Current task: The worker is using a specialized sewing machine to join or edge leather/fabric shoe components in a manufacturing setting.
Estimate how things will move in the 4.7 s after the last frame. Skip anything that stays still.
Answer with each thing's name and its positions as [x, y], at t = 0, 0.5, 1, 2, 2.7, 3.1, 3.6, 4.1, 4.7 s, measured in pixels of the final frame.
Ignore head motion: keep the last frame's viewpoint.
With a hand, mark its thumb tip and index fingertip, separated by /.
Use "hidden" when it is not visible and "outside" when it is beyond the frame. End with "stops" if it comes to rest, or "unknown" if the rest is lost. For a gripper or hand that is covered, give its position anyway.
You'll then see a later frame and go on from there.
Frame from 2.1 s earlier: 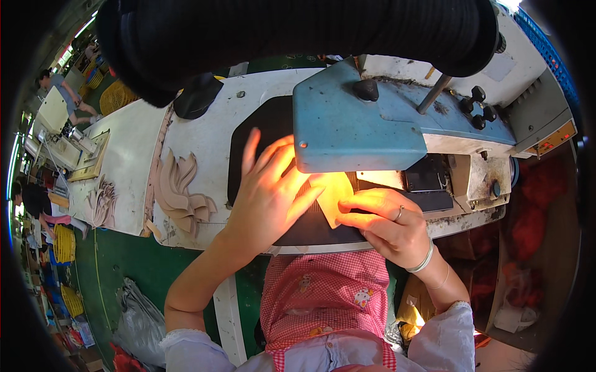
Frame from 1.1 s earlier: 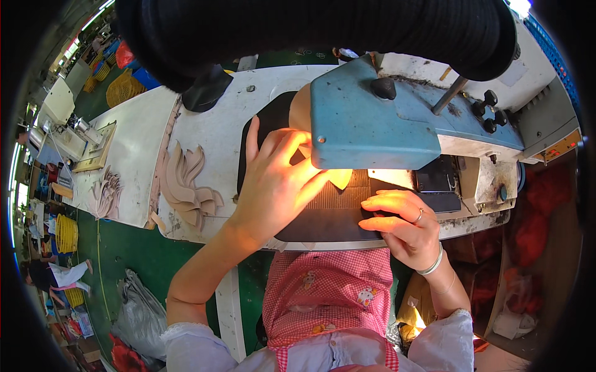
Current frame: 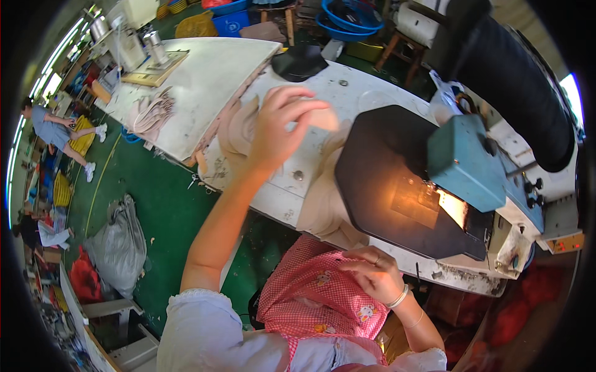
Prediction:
curved beige leather piece: [279, 119] [244, 132] stops
curved beige leather piece: hidden [346, 182] [344, 269] [379, 224] [394, 218] [398, 239] [433, 227] [432, 207] [424, 199]
left hand: [307, 114]/[323, 101] [358, 184]/[356, 170] [350, 275]/[378, 261] [389, 206]/[409, 194] [398, 202]/[411, 185] [393, 204]/[408, 180] [405, 207]/[411, 176] [401, 188]/[403, 156] [403, 188]/[400, 162]
right hand: [355, 275]/[344, 271] [350, 248]/[337, 247] [401, 296]/[394, 299] [412, 233]/[421, 207] [386, 284]/[388, 267] [416, 279]/[409, 280] [472, 241]/[478, 236] [469, 228]/[472, 225] [444, 235]/[451, 226]

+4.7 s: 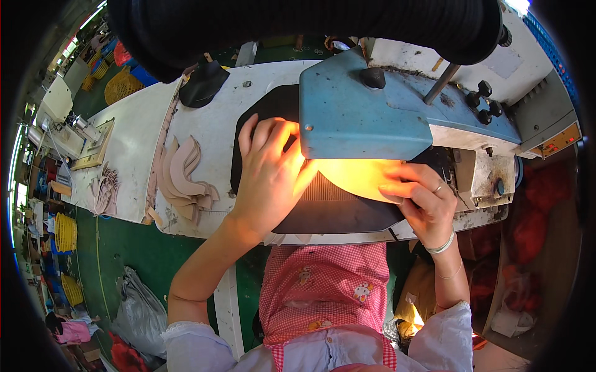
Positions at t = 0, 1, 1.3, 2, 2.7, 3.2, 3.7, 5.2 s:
curved beige leather piece: [341, 171] [331, 170] [298, 131] [257, 119] [182, 176] [178, 171] stops
curved beige leather piece: hidden hidden hidden hidden hidden [270, 183] [284, 231] [304, 222]
left hand: [321, 166]/[305, 142] [318, 178]/[320, 164] [317, 168]/[318, 153] [314, 154]/[307, 138] [183, 186]/[184, 174] [280, 168]/[275, 160] [304, 209]/[309, 191] [311, 194]/[326, 159]
right hand: [393, 195]/[393, 184] [377, 223]/[362, 217] [376, 223]/[363, 216] [382, 221]/[368, 215] [327, 255]/[311, 256] [326, 254]/[309, 254] [357, 226]/[346, 203] [363, 261]/[355, 245]

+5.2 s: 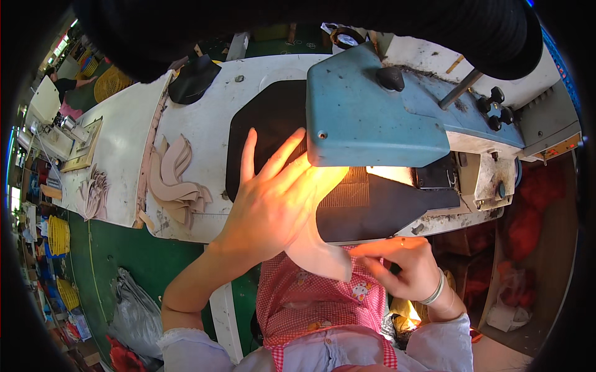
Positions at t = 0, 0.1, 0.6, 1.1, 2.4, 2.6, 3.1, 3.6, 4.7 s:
curved beige leather piece: [304, 228] [312, 227] [365, 204] [357, 177] [337, 175] [335, 174] [296, 119] [255, 106] [170, 172]
left hand: [311, 197]/[327, 160] [310, 197]/[328, 158] [327, 197]/[324, 157] [323, 175]/[312, 143] [320, 172]/[322, 152] [320, 180]/[324, 162] [315, 165]/[315, 147] [315, 148]/[306, 135] [276, 167]/[276, 149]
right hand: [366, 265]/[358, 250] [359, 268]/[355, 250] [436, 205]/[429, 192] [430, 187]/[429, 169] [369, 219]/[359, 209] [371, 224]/[364, 215] [376, 219]/[366, 216] [380, 219]/[371, 218] [334, 258]/[317, 263]

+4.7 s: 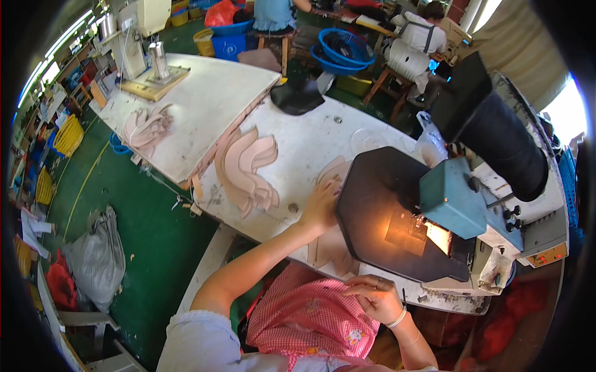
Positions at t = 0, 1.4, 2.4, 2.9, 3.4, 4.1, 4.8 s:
curved beige leather piece: [328, 209] [377, 262] [378, 253] [379, 248] [385, 246] [406, 260] [420, 235]
left hand: [341, 205]/[348, 191] [374, 251]/[390, 239] [382, 239]/[396, 230] [388, 234]/[402, 226] [386, 236]/[403, 220] [388, 242]/[394, 218] [392, 224]/[396, 194]
right hand: [360, 295]/[347, 293] [400, 265]/[408, 244] [406, 258]/[412, 234] [409, 254]/[418, 234] [412, 264]/[419, 245] [437, 286]/[432, 286] [454, 252]/[458, 244]

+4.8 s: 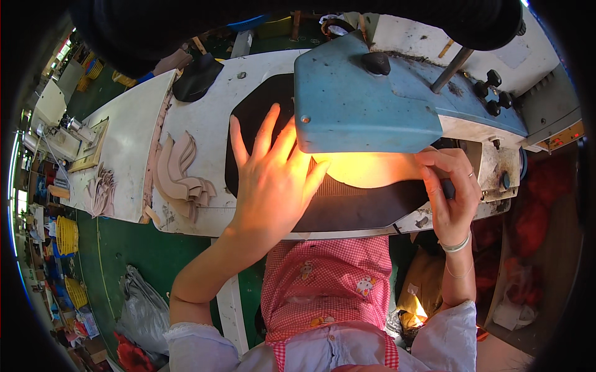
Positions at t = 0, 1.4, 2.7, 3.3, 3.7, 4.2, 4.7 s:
curved beige leather piece: [352, 168] [333, 164] [257, 122] [165, 168] stops
curved beige leather piece: hidden hidden hidden [262, 185] [262, 190] [290, 227] [289, 215]
left hand: [321, 164]/[307, 127] [320, 165]/[322, 145] [264, 110]/[276, 92] [283, 170]/[276, 152] [278, 184]/[276, 175] [293, 227]/[301, 222] [303, 205]/[319, 188]
right hand: [424, 167]/[424, 156] [366, 211]/[350, 202] [354, 272]/[341, 277] [330, 259]/[310, 264] [344, 254]/[325, 257] [380, 242]/[367, 235] [350, 210]/[346, 185]

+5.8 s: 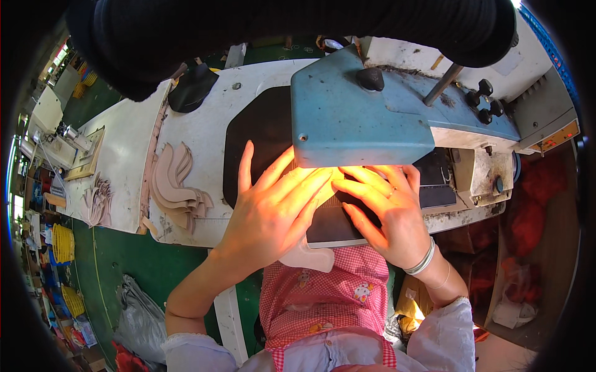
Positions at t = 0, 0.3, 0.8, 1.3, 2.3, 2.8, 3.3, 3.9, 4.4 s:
curved beige leather piece: [298, 221] [306, 224] [339, 219] [358, 195] [339, 177] [335, 180] [325, 176] [276, 117] [260, 133]
left hand: [312, 201]/[323, 174] [308, 201]/[319, 171] [313, 204]/[311, 172] [325, 193]/[314, 160] [309, 170]/[297, 148] [317, 176]/[311, 152] [311, 181]/[317, 162] [311, 164]/[308, 149] [286, 141]/[278, 126]
right hand: [352, 208]/[345, 182] [371, 266]/[371, 251] [410, 226]/[405, 228] [428, 179]/[441, 161] [397, 192]/[394, 181] [369, 213]/[356, 203] [366, 222]/[351, 216] [372, 219]/[359, 214] [369, 230]/[357, 227]

